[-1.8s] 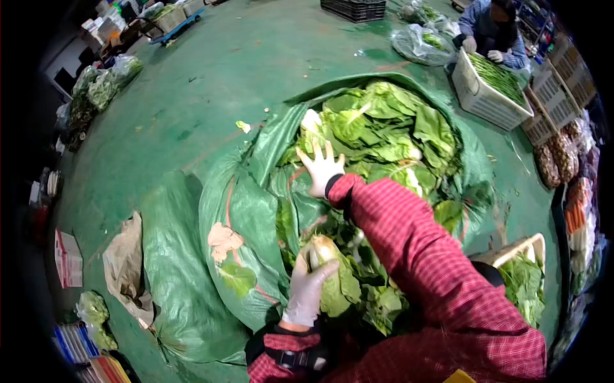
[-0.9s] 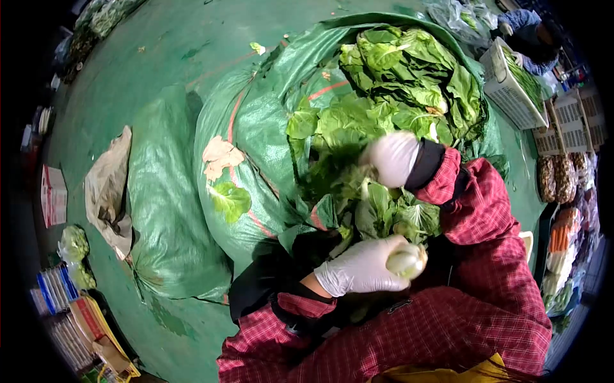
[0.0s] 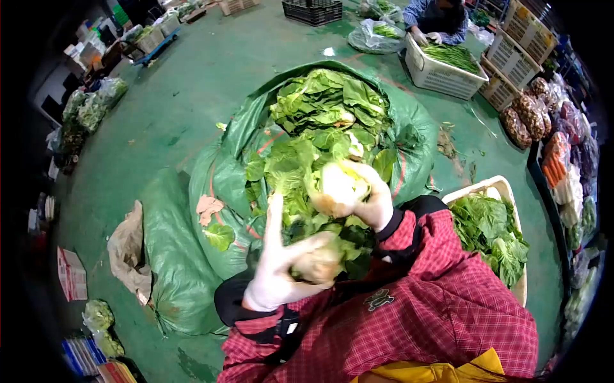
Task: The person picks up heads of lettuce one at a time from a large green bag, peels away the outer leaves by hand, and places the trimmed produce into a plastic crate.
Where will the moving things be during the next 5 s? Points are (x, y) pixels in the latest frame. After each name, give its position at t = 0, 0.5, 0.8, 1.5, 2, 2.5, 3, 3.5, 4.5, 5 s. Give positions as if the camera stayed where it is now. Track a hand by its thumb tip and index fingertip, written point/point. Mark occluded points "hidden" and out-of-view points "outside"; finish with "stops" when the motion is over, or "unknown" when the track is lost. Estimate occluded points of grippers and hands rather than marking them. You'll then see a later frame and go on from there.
head of lettuce: (319, 260) (337, 253) (350, 233) (329, 259) (342, 217) (384, 247) (498, 260) (483, 262) hidden hidden
head of lettuce: (334, 189) (351, 211) (363, 185) (360, 211) (375, 149) (415, 215) (515, 246) (493, 244) hidden hidden
head of lettuce: hidden hidden hidden hidden hidden hidden hidden hidden (274, 175) (284, 196)
left hand: (327, 279)/(328, 235) (347, 274)/(350, 238) (361, 253)/(357, 217) (357, 254)/(351, 204) (379, 235)/(379, 180) (454, 252)/(428, 176) (365, 200)/(361, 179) (262, 221)/(251, 224) (282, 186)/(254, 156) (291, 195)/(291, 187)
right hand: (336, 205)/(342, 165) (351, 218)/(335, 177) (369, 185)/(366, 151) (366, 224)/(369, 174) (385, 164)/(383, 113) (436, 287)/(441, 202) (498, 268)/(518, 239) (533, 191)/(528, 151) (287, 194)/(282, 164) (297, 203)/(288, 159)

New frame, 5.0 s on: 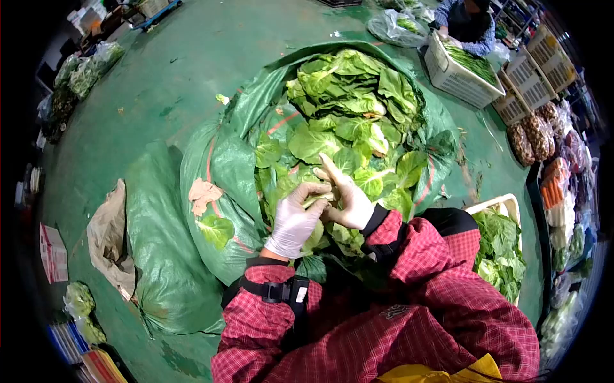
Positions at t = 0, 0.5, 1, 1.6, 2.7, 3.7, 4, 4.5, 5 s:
head of lettuce: (317, 199) (356, 213) (319, 216) (305, 193) (284, 198) (347, 244) (356, 251) (336, 297) (343, 288)
head of lettuce: hidden hidden hidden (359, 130) (352, 147) (335, 198) (343, 208) (359, 251) (352, 239)
left hand: (327, 200)/(327, 190) (314, 193)/(306, 160) (331, 221)/(316, 196) (317, 203)/(291, 161) (288, 211)/(273, 172) (340, 266)/(337, 230) (353, 278)/(349, 240) (322, 327)/(328, 290) (331, 320)/(340, 280)
right hand: (329, 208)/(325, 153) (379, 216)/(369, 151) (335, 166)/(334, 159) (339, 148)/(331, 130) (359, 145)/(376, 117) (350, 166)/(326, 163) (381, 198)/(345, 175) (365, 221)/(326, 231) (367, 277)/(334, 196)

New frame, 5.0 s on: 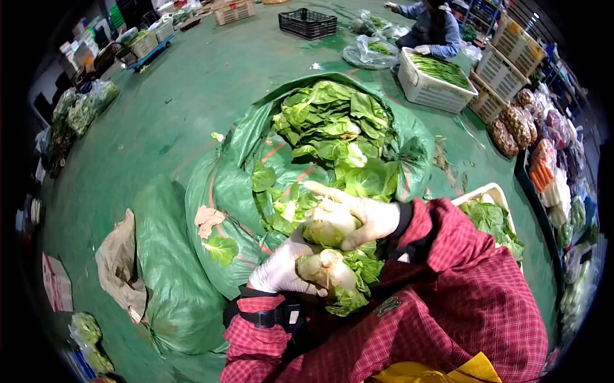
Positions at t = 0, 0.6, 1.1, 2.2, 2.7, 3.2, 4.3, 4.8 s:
head of lettuce: (334, 275) (374, 248) (378, 269) (545, 315) (464, 299) (521, 302) hidden hidden
head of lettuce: (332, 226) (388, 179) (401, 214) (563, 304) (476, 296) (523, 284) hidden hidden
loose lettuce leaves: hidden hidden hidden hidden hidden hidden (299, 120) (300, 183)
left hand: (324, 298)/(328, 263) (378, 265)/(377, 226) (404, 262)/(386, 215) (527, 243)/(524, 191) (450, 214)/(438, 178) (303, 197)/(295, 187) (301, 185)/(291, 170) (305, 188)/(295, 173)
right hand: (346, 249)/(310, 189) (391, 198)/(389, 160) (402, 232)/(406, 166) (542, 328)/(568, 306) (469, 335)/(489, 309) (542, 253)/(538, 214) (319, 130)/(305, 122) (313, 186)/(295, 172)

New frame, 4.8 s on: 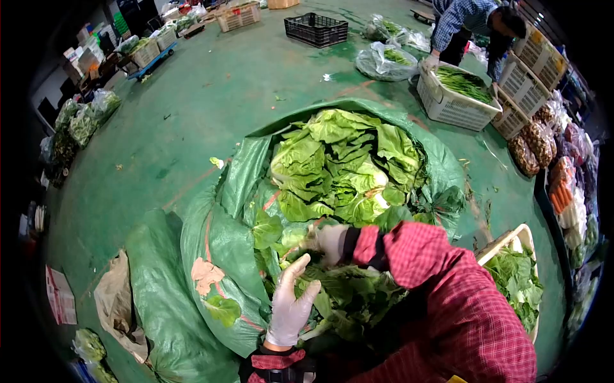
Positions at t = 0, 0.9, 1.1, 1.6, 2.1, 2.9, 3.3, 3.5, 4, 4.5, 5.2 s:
head of lettuce: (343, 134) (327, 234) (319, 288) (300, 327) (338, 374) (328, 358) (328, 361) (318, 346) (313, 311) (329, 324) (339, 369)
head of lettuce: hidden hidden (354, 198) (354, 198) (354, 198) (354, 198) (354, 198) (354, 198) (351, 193) (350, 226) (323, 361)
left hand: (319, 283)/(306, 258) (295, 295)/(270, 243) (317, 317)/(285, 267) (305, 326)/(287, 304) (342, 369)/(322, 318) (342, 353)/(332, 314) (318, 375)/(328, 324) (285, 366)/(288, 299) (298, 335)/(288, 272) (336, 334)/(332, 299) (352, 355)/(334, 333)
right hand: (328, 252)/(305, 231) (359, 257)/(349, 225) (350, 314)/(337, 267) (356, 310)/(319, 285) outside/(316, 338) (348, 332)/(332, 316) (344, 300)/(333, 289) (353, 248)/(340, 230) (362, 207)/(374, 179) (376, 234)/(360, 201) (369, 328)/(322, 317)

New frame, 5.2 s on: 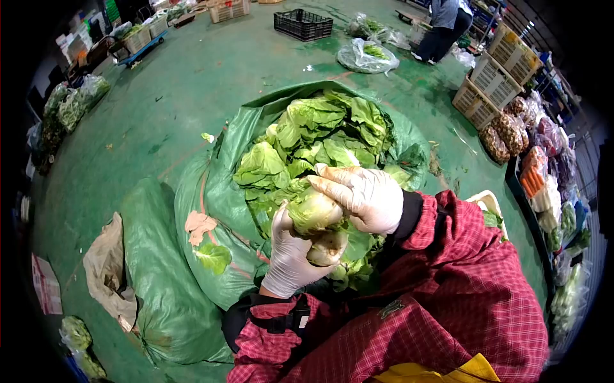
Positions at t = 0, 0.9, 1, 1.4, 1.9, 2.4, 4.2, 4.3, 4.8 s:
head of lettuce: (328, 249) (342, 257) (347, 255) (333, 248) (349, 265) (329, 253) (531, 274) (529, 284) (492, 257)
head of lettuce: (317, 211) (358, 198) (362, 197) (376, 167) (343, 219) (325, 208) (546, 268) (544, 278) (493, 235)
left hand: (337, 252)/(322, 218) (350, 264)/(347, 228) (353, 265)/(351, 229) (340, 260)/(334, 225) (355, 265)/(352, 228) (339, 257)/(325, 225) (523, 221)/(501, 224) (504, 215)/(485, 218) (301, 196)/(307, 195)
right hand: (348, 204)/(314, 177) (369, 223)/(355, 184) (370, 219)/(360, 181) (369, 186)/(383, 144) (361, 246)/(342, 211) (366, 231)/(371, 227) (545, 287)/(555, 271) (536, 293)/(554, 280) (516, 229)/(520, 210)

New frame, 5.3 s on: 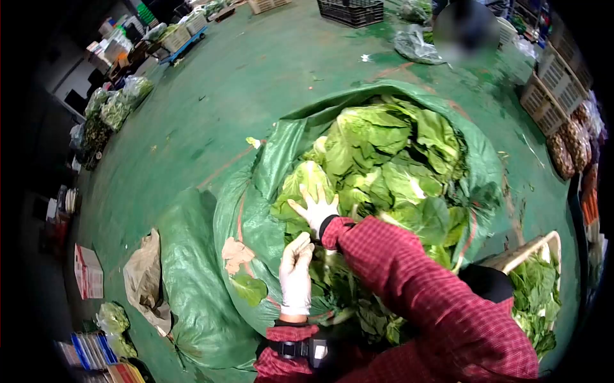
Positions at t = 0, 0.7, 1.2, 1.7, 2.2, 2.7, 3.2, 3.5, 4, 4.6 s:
head of lettuce: (305, 190) (302, 240) (338, 277) (349, 281) (345, 283) (382, 324) (374, 284) (394, 287) (372, 294) (400, 304)
head of lettuce: (365, 134) (365, 134) (365, 134) (365, 134) (357, 138) (390, 201) (385, 217) (396, 246) (431, 241) (415, 270)
left hand: (305, 250)/(303, 233) (288, 264)/(265, 235) (328, 303)/(328, 268) (346, 298)/(325, 248) (342, 302)/(336, 253) (359, 349)/(375, 319) (360, 323)/(359, 285) (384, 326)/(382, 304) (374, 349)/(373, 318) (395, 349)/(394, 325)
right hand: (316, 227)/(295, 198) (366, 231)/(336, 215) (336, 242)/(319, 244) (336, 238)/(317, 217) (385, 140)/(366, 123) (397, 254)/(379, 234) (383, 254)/(357, 215) (393, 290)/(391, 266) (442, 297)/(457, 260) (423, 311)/(405, 297)

